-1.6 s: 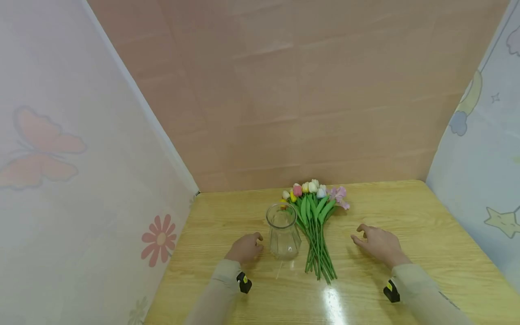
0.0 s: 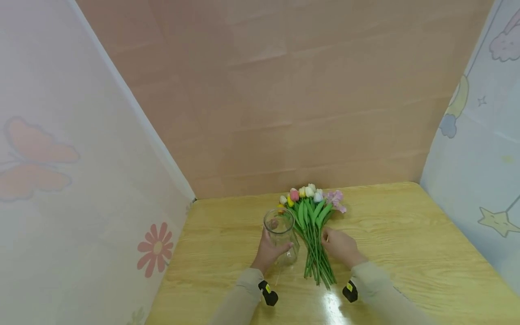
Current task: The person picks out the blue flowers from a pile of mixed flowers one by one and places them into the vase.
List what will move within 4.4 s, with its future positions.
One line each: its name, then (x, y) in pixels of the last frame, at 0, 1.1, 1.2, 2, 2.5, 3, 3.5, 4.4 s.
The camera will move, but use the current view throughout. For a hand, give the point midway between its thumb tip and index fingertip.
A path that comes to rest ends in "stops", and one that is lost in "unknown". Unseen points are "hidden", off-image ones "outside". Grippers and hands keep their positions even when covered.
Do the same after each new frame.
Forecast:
white tulip: (315, 226) (323, 203) (331, 197) (367, 218) (367, 224) stops
right hand: (329, 244) (334, 215) (343, 210) (377, 229) (380, 236) (355, 226) (325, 245) (325, 228)

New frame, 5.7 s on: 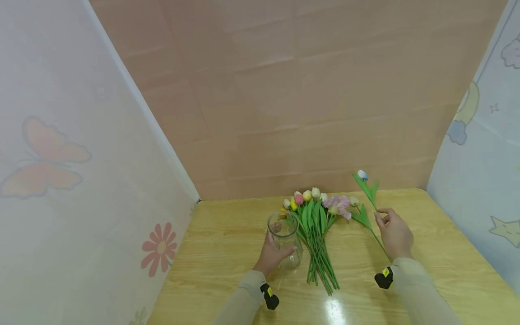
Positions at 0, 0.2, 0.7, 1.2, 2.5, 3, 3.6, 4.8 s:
light blue tulip: (375, 208) (382, 219) (384, 231) stops
pale pink lily: (334, 215) (334, 215) (334, 215) (334, 215) (334, 215) (331, 206) (353, 190) (396, 214)
right hand: (384, 214) (390, 226) (395, 240) (381, 230) (330, 240) (334, 233) (370, 214) (397, 230)

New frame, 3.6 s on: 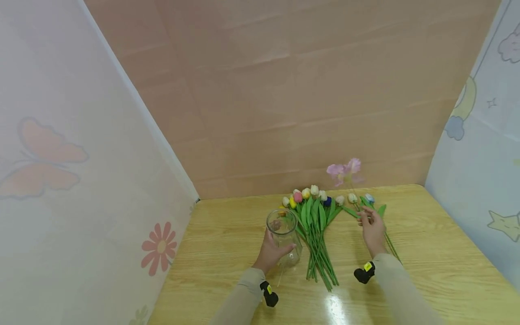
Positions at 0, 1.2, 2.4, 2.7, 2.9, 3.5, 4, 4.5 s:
pale pink lily: (351, 187) (395, 211) stops
pink tulip: (310, 226) (310, 226) (315, 228) (325, 217) (335, 205) (357, 205) (363, 209) (383, 212)
right hand: (369, 211) (396, 226) (326, 241) (334, 229) (345, 219) (369, 221) (375, 224) (393, 223)

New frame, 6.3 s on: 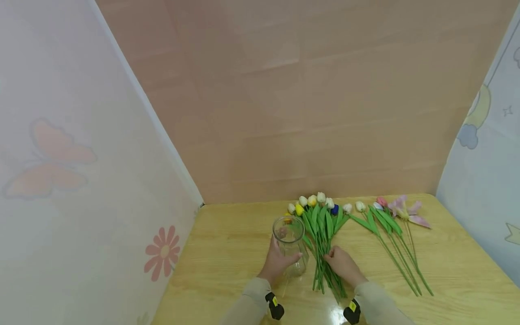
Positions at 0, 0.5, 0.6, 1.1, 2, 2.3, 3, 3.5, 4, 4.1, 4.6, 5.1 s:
white tulip: (329, 235) (336, 231) (337, 230) (336, 215) (398, 218) (405, 227) stops
right hand: (333, 261) (343, 241) (344, 239) (346, 235) (407, 231) (414, 241) (414, 241) (349, 233) (331, 253) (330, 253) (333, 249) (340, 236)

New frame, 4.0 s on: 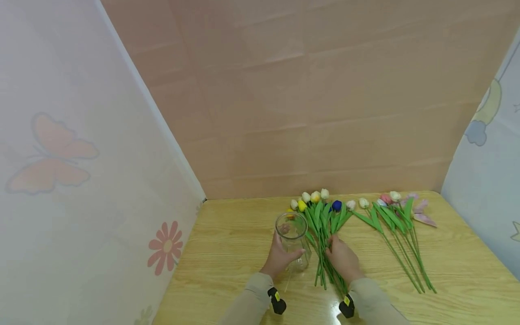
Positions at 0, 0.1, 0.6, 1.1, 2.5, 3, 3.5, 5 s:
white tulip: (326, 226) (326, 226) (328, 227) (333, 226) (388, 225) stops
right hand: (333, 250) (333, 250) (336, 247) (343, 233) (397, 238) (405, 248) (390, 243) (328, 252)

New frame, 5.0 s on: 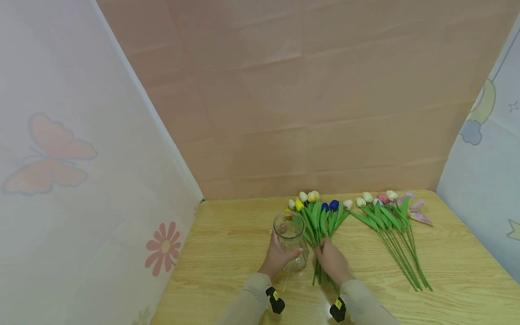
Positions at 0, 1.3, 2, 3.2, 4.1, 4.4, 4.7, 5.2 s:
cream and orange tulip: (317, 228) (360, 209) (398, 226) stops
right hand: (325, 252) (368, 223) (405, 239) (348, 241) (326, 252) (326, 252) (327, 252) (328, 237)

